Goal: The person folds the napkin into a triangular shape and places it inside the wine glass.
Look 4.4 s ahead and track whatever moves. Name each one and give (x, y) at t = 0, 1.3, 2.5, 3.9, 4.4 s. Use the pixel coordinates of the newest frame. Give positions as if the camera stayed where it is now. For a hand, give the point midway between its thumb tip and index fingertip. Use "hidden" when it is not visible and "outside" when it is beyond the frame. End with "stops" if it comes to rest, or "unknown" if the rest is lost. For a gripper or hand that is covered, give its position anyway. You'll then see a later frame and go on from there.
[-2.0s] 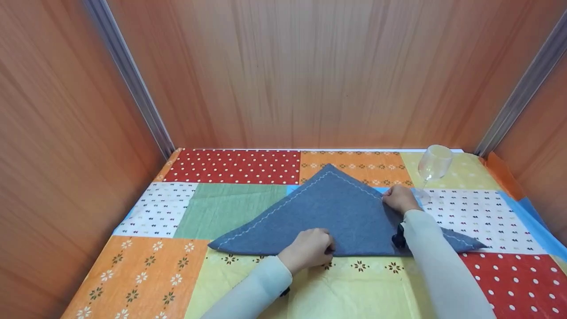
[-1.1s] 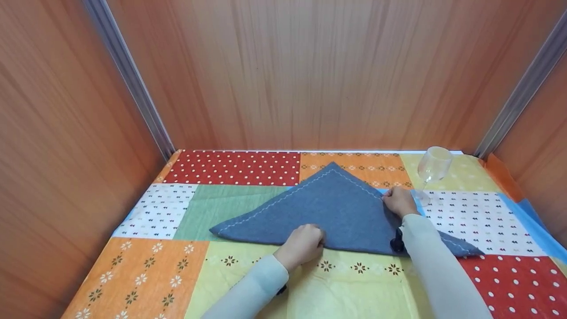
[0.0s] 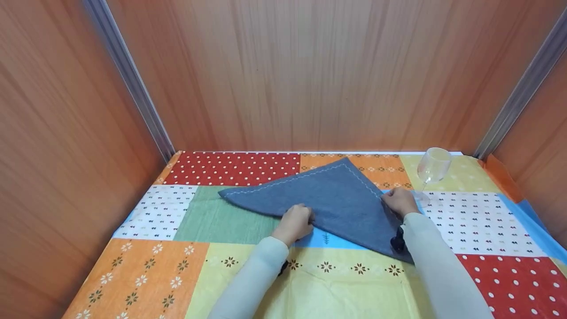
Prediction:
left hand: (308, 224) (311, 214) (309, 212) (315, 215) (308, 210)
right hand: (384, 201) (388, 200) (377, 205) (374, 212) (369, 220)

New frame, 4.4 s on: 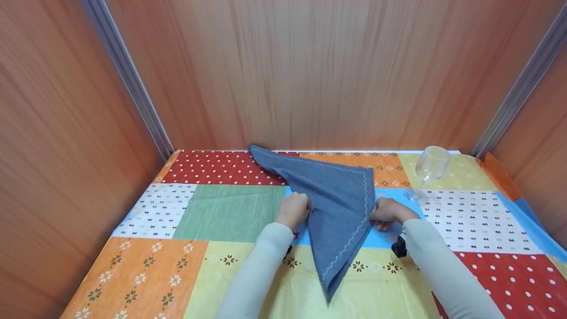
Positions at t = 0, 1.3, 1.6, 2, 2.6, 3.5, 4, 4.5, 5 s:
blue-gray cloth napkin: (335, 202) (330, 204) (329, 206) (326, 208) (324, 208) (327, 207) (331, 212) stops
left hand: (307, 208) (300, 219) (297, 217) (291, 207) (300, 215) (303, 223) (299, 221) unknown
right hand: (368, 219) (366, 208) (365, 214) (360, 226) (364, 211) (373, 199) (382, 219) (381, 223) (373, 207)

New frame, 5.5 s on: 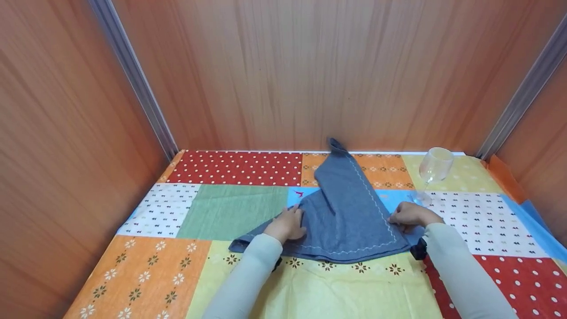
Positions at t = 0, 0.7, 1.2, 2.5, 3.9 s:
left hand: (301, 218) (291, 213) (278, 205) (306, 241) (294, 242)
right hand: (388, 223) (384, 211) (386, 216) (384, 209) (387, 213)

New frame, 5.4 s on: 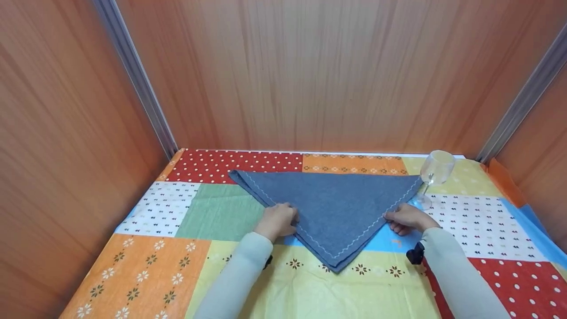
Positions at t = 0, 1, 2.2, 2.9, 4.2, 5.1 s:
left hand: (291, 225) (316, 250) (323, 264) (329, 271) (326, 260) (332, 267)
right hand: (383, 221) (347, 253) (342, 267) (339, 267) (340, 262) (338, 261)

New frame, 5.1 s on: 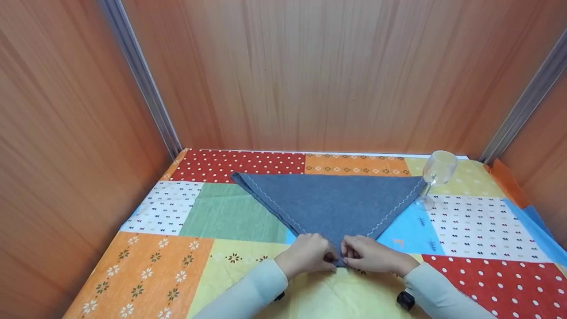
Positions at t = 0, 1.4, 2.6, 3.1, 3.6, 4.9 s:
left hand: (334, 266) (330, 254) (326, 251) (326, 254) (326, 255) (325, 237)
right hand: (340, 261) (340, 255) (340, 248) (340, 250) (343, 255) (343, 239)

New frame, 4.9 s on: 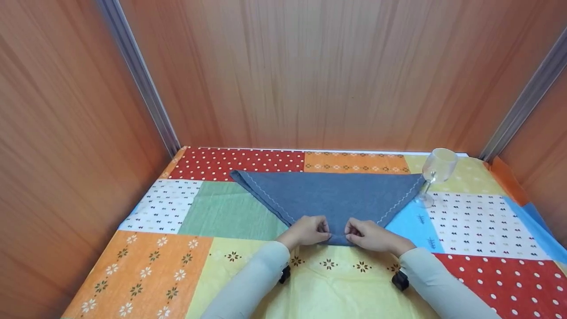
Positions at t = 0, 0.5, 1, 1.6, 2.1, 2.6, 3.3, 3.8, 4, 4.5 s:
left hand: (324, 235) (323, 236) (323, 245) (323, 250) (322, 253) (322, 255) (322, 246) (321, 239) (319, 236) (317, 233)
right hand: (342, 237) (342, 237) (342, 246) (341, 249) (343, 252) (346, 256) (345, 249) (346, 240) (346, 238) (345, 235)

